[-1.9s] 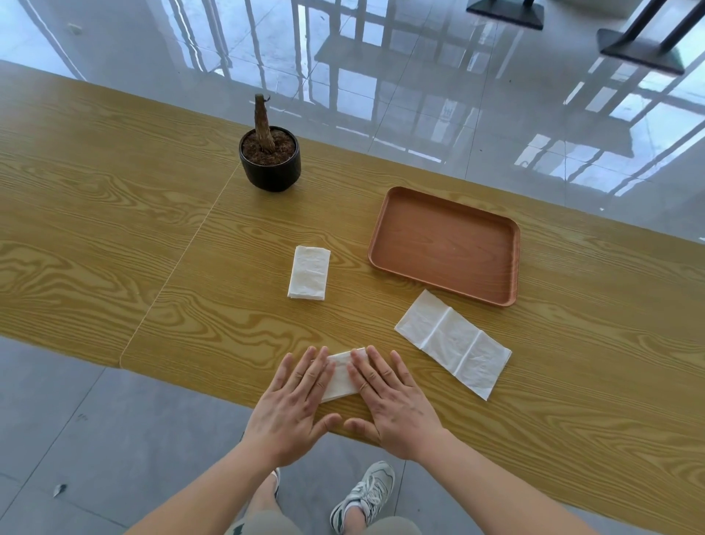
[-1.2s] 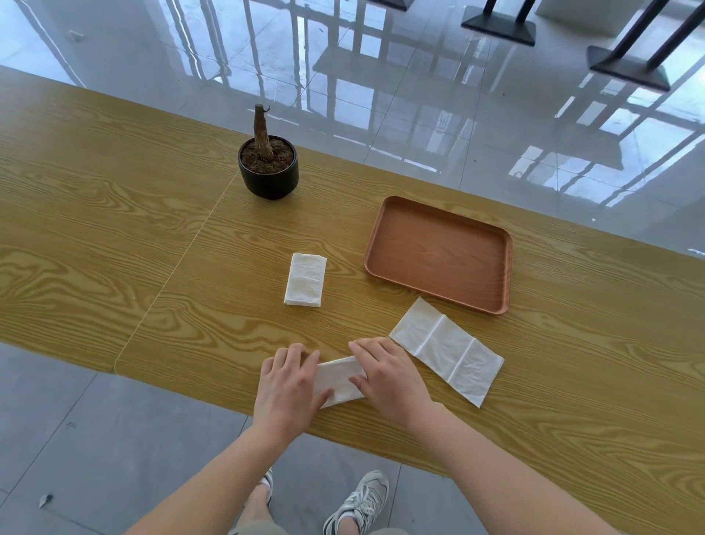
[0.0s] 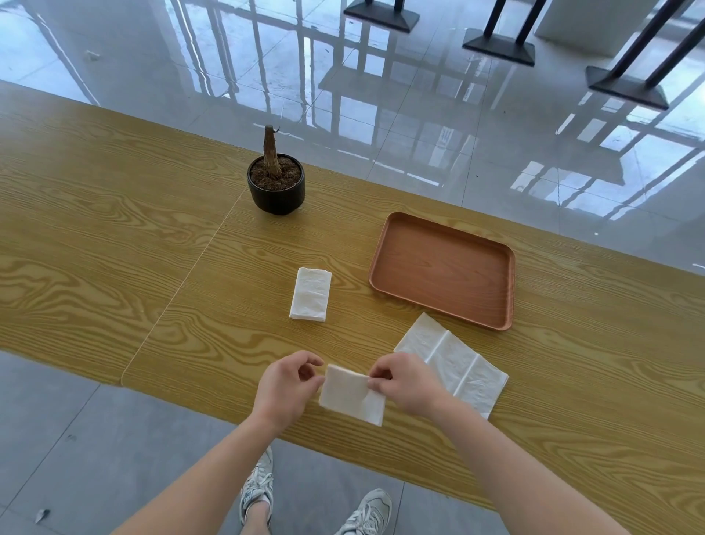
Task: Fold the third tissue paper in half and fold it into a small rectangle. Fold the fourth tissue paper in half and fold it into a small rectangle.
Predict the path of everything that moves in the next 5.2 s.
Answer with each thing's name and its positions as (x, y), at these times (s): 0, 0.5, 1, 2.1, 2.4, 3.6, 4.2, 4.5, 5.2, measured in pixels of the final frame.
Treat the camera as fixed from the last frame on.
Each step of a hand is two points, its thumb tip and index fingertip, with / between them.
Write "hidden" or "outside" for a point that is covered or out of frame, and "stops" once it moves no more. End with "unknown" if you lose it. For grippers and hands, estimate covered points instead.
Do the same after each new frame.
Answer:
white folded tissue: (352, 395) (356, 341) (336, 315) (312, 292) stops
left hand: (323, 377)/(322, 370) (345, 362)/(350, 370) (324, 330)/(319, 327) (297, 301)/(295, 300) (293, 299)/(291, 297) (337, 338)/(342, 327) (389, 361)/(395, 367) (397, 355)/(396, 363) (409, 350)/(417, 350)
right hand: (371, 379)/(370, 383) (373, 353)/(373, 352) (346, 326)/(348, 332) (320, 299)/(324, 305) (324, 301)/(329, 306) (440, 366)/(436, 365) (472, 424)/(475, 414) (476, 412)/(480, 418) (492, 400)/(492, 403)

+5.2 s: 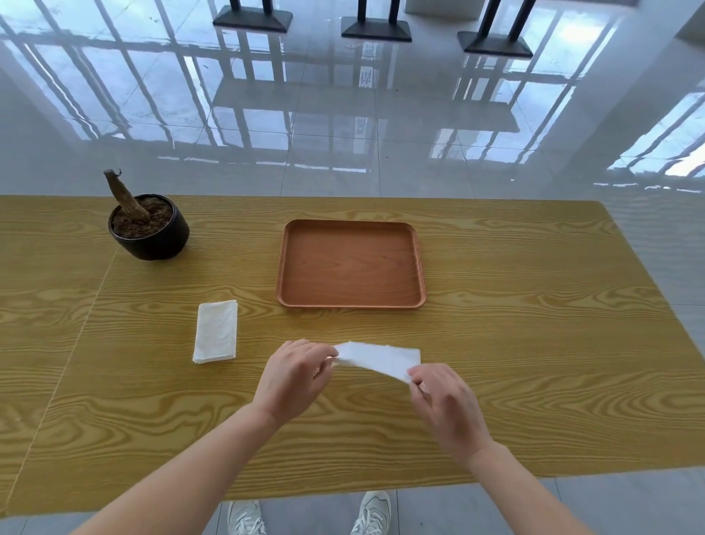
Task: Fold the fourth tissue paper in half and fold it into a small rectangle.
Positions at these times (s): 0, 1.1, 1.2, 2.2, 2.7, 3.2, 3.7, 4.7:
white creased tissue: (374, 359) (332, 388) (332, 388) (310, 391) (323, 387) (323, 390) stops
left hand: (326, 361)/(332, 358) (310, 407)/(305, 372) (308, 408)/(301, 369) (287, 413)/(280, 380) (288, 416)/(279, 381) (312, 436)/(307, 401) (309, 432)/(304, 399) (296, 423)/(285, 401)
right hand: (416, 382)/(416, 385) (368, 376)/(377, 356) (370, 377)/(379, 357) (346, 386)/(346, 375) (338, 418)/(346, 394) (353, 429)/(346, 410) (365, 413)/(355, 389) (339, 353)/(342, 356)

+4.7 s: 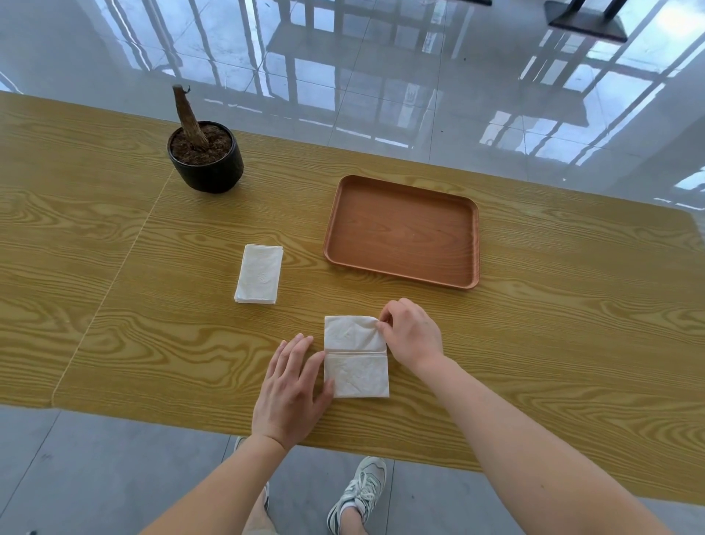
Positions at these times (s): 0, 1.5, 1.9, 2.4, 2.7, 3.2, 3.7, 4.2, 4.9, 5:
white creased tissue: (356, 356) (359, 374) (361, 374) (355, 375) (358, 376) (354, 376) (353, 378) (344, 341) (269, 283) (263, 273)
left hand: (328, 378)/(318, 355) (323, 379)/(335, 368) (346, 408)/(350, 367) (355, 427)/(342, 372) (363, 408)/(351, 355) (337, 395)/(328, 369) (328, 387)/(313, 358) (338, 351)/(340, 356) (254, 294)/(249, 283) (245, 285)/(242, 275)
right hand: (380, 319)/(383, 322) (388, 377)/(380, 375) (383, 381)/(374, 367) (367, 410)/(374, 361) (368, 406)/(374, 361) (380, 371)/(381, 346) (379, 368)/(382, 367) (354, 356)/(361, 357) (282, 297)/(284, 302) (274, 288)/(276, 294)

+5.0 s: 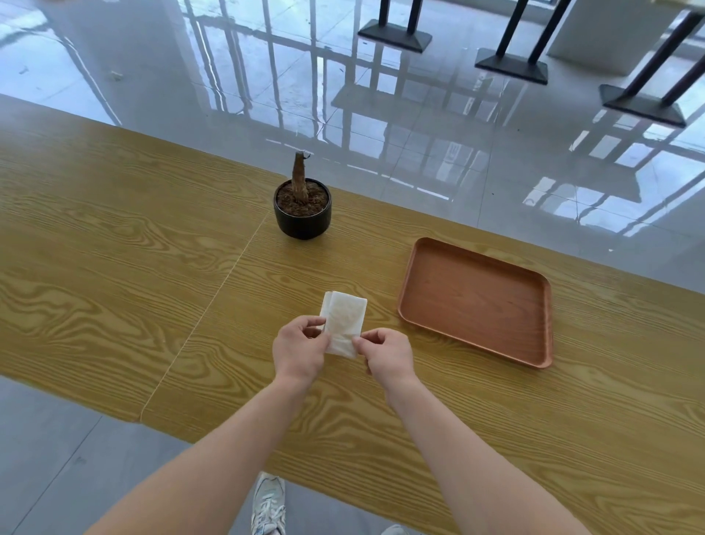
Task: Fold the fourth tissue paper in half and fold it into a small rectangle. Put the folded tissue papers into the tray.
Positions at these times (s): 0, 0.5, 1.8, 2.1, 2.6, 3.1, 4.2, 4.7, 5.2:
white creased tissue: (345, 323) (338, 320) (338, 321) (335, 323) (330, 325) (334, 328) (426, 299) (447, 280) (447, 277)
stack of folded white tissues: hidden hidden (337, 324) (334, 325) (330, 327) (334, 330) (426, 300) (447, 281) (447, 279)
left hand: (329, 333)/(328, 323) (323, 328)/(322, 319) (325, 351)/(316, 359) (325, 343)/(324, 345) (322, 334)/(305, 326) (325, 330)/(315, 334) (408, 293)/(401, 285) (428, 270)/(423, 270) (424, 286)/(426, 278)
right hand: (354, 339)/(355, 346) (347, 332)/(349, 336) (353, 300)/(357, 283) (350, 303)/(352, 301) (353, 320)/(360, 322) (356, 325)/(364, 326) (443, 312)/(455, 310) (462, 286)/(472, 286) (460, 304)/(471, 292)

